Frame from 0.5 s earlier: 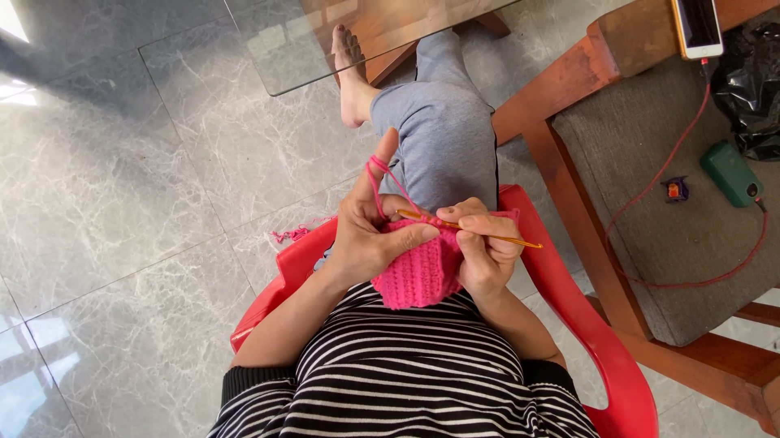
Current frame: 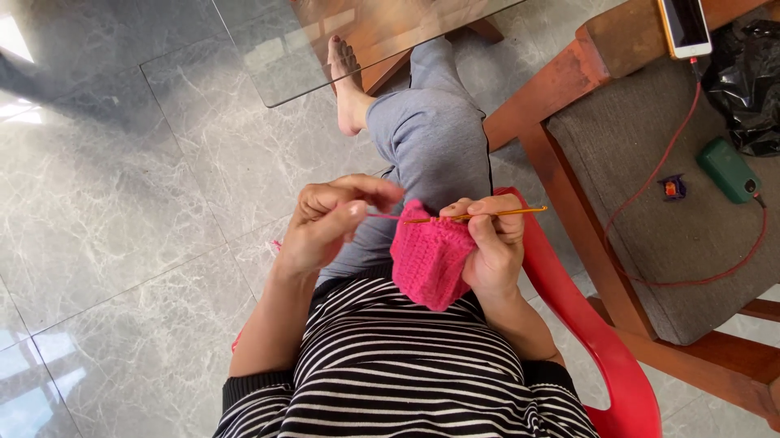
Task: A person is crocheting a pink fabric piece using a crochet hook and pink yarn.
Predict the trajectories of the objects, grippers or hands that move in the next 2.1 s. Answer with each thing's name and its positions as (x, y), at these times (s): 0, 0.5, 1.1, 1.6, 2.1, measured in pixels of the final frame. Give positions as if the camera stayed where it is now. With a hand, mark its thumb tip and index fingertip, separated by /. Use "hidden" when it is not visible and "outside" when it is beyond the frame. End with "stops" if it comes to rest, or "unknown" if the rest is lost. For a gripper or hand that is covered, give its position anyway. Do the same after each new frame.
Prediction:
pink crocheted fabric piece: (431, 258) (414, 260) (412, 268) (413, 267) (419, 259)
gold crochet hook: (475, 215) (473, 220) (488, 230) (483, 260) (479, 239)
pink yarn strand: (383, 215) (384, 183) (385, 185) (391, 198) (423, 228)
left hand: (365, 210)/(353, 244) (417, 238)/(402, 159) (411, 247)/(405, 163) (403, 249)/(418, 184) (413, 251)/(416, 253)
right hand: (476, 216)/(474, 214) (475, 220)/(472, 216) (486, 232)/(485, 226) (465, 265)/(464, 260) (445, 239)/(440, 244)

